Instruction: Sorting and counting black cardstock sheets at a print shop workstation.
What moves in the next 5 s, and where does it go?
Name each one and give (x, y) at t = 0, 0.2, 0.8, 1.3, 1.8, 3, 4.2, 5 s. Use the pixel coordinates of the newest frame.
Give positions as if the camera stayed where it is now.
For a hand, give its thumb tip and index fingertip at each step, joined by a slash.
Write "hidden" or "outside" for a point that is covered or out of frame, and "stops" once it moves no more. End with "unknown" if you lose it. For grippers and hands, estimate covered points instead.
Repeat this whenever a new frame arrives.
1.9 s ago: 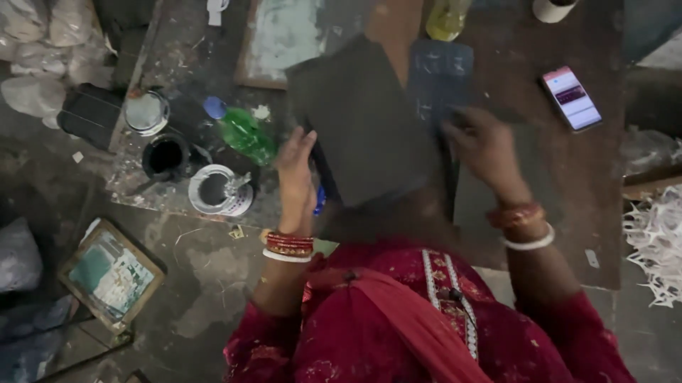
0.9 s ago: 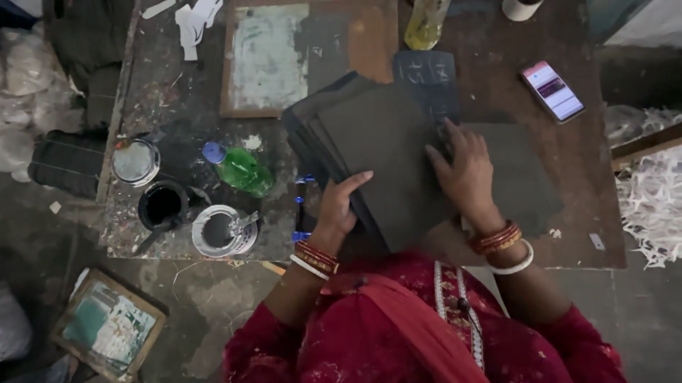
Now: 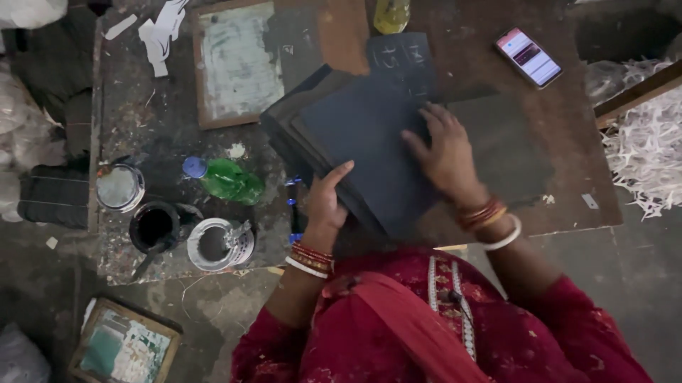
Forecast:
stack of black cardstock sheets: (352, 151) (345, 153) (354, 147) (366, 153) (358, 151) (357, 153) (366, 149) (352, 146)
blue-black cardstock sheet: (368, 154) (435, 122) (498, 149) hidden hidden hidden hidden hidden
black cardstock sheet: hidden hidden (364, 145) (498, 147) (498, 147) hidden hidden hidden
blue-black cardstock sheet: hidden hidden hidden (389, 151) (534, 77) hidden hidden hidden
blue-black cardstock sheet: hidden hidden hidden hidden hidden (379, 140) (503, 142) hidden
black cardstock sheet: hidden hidden hidden hidden hidden hidden (384, 141) (447, 114)
left hand: (348, 167)/(343, 149) (344, 165)/(338, 147) (346, 165)/(341, 147) (346, 164)/(339, 146) (345, 164)/(338, 146) (345, 162)/(335, 146) (339, 160)/(339, 144) (333, 163)/(334, 152)
right hand: (414, 136)/(426, 113) (494, 115)/(501, 102) (414, 138)/(413, 117) (466, 137)/(477, 119) (542, 122)/(548, 111) (439, 129)/(447, 112) (435, 136)/(445, 124) (504, 135)/(505, 122)

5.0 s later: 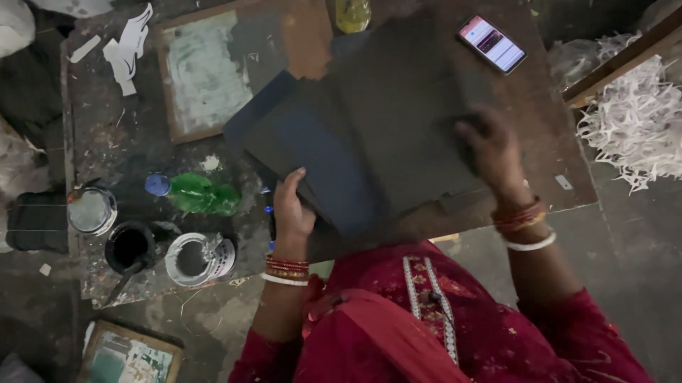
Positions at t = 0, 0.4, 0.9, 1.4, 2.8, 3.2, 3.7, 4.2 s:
stack of black cardstock sheets: (309, 154) (324, 156) (321, 153) (321, 155) (320, 155) (317, 152) (320, 150) (324, 147)
black cardstock sheet: (405, 112) (463, 140) (463, 140) hidden hidden hidden hidden hidden
blue-black cardstock sheet: (320, 157) (347, 159) (542, 90) (457, 147) hidden hidden hidden hidden
black cardstock sheet: hidden hidden hidden hidden (328, 154) (443, 96) (466, 174) hidden
blue-black cardstock sheet: hidden hidden hidden hidden hidden (337, 152) (436, 87) (453, 132)
left hand: (298, 172)/(300, 160) (303, 173)/(301, 157) (288, 174)/(299, 159) (307, 174)/(306, 161) (305, 165)/(305, 150) (310, 170)/(304, 152) (305, 169)/(306, 154) (307, 164)/(305, 146)
right hand: (460, 127)/(461, 114) (434, 140)/(438, 131) (534, 87)/(535, 78) (364, 144)/(370, 118) (362, 138)/(370, 113) (489, 88)/(489, 68) (480, 81)/(489, 68) (392, 131)/(395, 108)

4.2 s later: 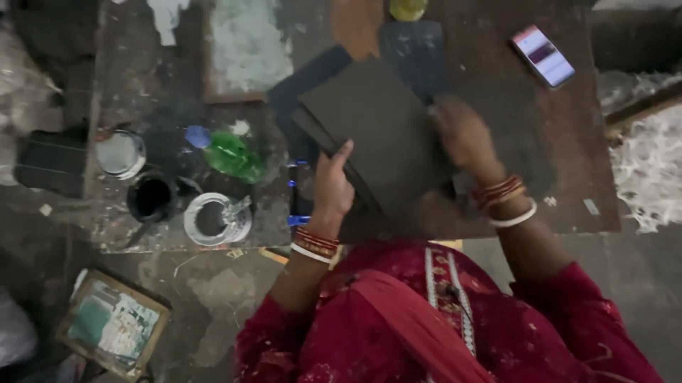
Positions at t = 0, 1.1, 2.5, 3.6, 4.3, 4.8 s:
black cardstock sheet: hidden hidden hidden (366, 125) (401, 128) (568, 90)
right hand: (433, 126)/(440, 105) (517, 119)/(532, 100) (533, 109)/(547, 90) (425, 113)/(431, 97) (386, 154)/(389, 133) (561, 88)/(556, 79)

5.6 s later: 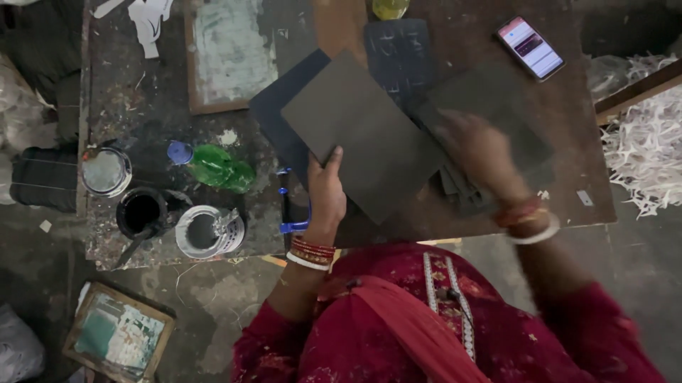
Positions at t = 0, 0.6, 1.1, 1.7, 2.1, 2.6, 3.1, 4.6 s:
stack of black cardstock sheets: (346, 133) (346, 136) (328, 132) (328, 132) (328, 132) (336, 130) (344, 132) (347, 132)
black cardstock sheet: (362, 136) (475, 103) hidden hidden hidden hidden hidden hidden
blue-black cardstock sheet: hidden (358, 144) (455, 128) (499, 133) hidden hidden hidden hidden
blue-black cardstock sheet: hidden hidden (322, 128) (330, 128) (382, 105) (497, 129) (497, 129) hidden
left hand: (337, 148)/(327, 129) (331, 149)/(321, 131) (343, 157)/(330, 130) (304, 169)/(290, 156) (308, 161)/(288, 149) (281, 144)/(285, 143) (322, 146)/(325, 135) (329, 147)/(328, 134)
right hand: (448, 130)/(452, 113) (517, 101)/(527, 78) (496, 127)/(498, 114) (363, 116)/(371, 109) (421, 89)/(425, 69) (422, 131)/(424, 115) (390, 126)/(395, 105) (540, 106)/(535, 88)

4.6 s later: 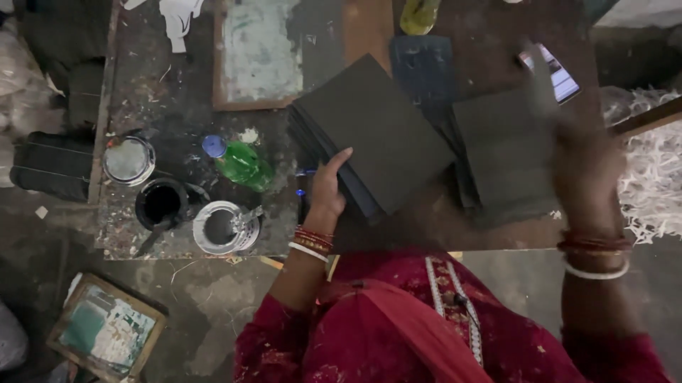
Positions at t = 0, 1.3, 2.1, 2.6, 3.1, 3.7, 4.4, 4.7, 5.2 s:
blue-black cardstock sheet: hidden (391, 114) (521, 139) (521, 139) hidden hidden hidden hidden hidden
black cardstock sheet: hidden hidden (369, 129) (373, 127) (510, 145) (510, 145) hidden hidden hidden
blue-black cardstock sheet: hidden hidden hidden hidden (378, 135) (546, 75) hidden hidden hidden
blue-black cardstock sheet: hidden hidden hidden hidden hidden (366, 138) (509, 92) (520, 140) hidden
black cardstock sheet: hidden hidden hidden hidden hidden hidden (370, 135) (373, 132) (499, 106)
right hand: (558, 129)/(554, 112) (456, 116)/(457, 95) (411, 137)/(418, 119) (418, 137)/(424, 115) (466, 131)/(483, 111) (555, 110)/(552, 98) (543, 100)/(549, 85) (461, 129)/(469, 123) (538, 121)/(541, 100)

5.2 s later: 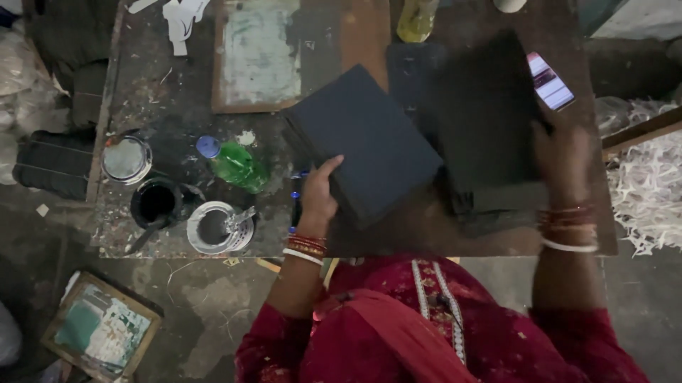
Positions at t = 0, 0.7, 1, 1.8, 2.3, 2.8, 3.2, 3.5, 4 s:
black cardstock sheet: (488, 112) (506, 147) hidden hidden hidden hidden hidden hidden hidden
blue-black cardstock sheet: (365, 140) (607, 77) (509, 149) hidden hidden hidden hidden hidden hidden
blue-black cardstock sheet: hidden hidden hidden (367, 137) (539, 83) (519, 140) stops
black cardstock sheet: hidden hidden hidden hidden (369, 134) (363, 131) (362, 135) (360, 129) (392, 108)
right hand: (528, 127)/(531, 107) (558, 120)/(564, 114) (455, 137)/(459, 129) (450, 130)/(463, 116) (569, 112)/(572, 96) (391, 131)/(406, 111) (391, 125)/(410, 109) (400, 128)/(402, 110) (461, 116)/(465, 93)

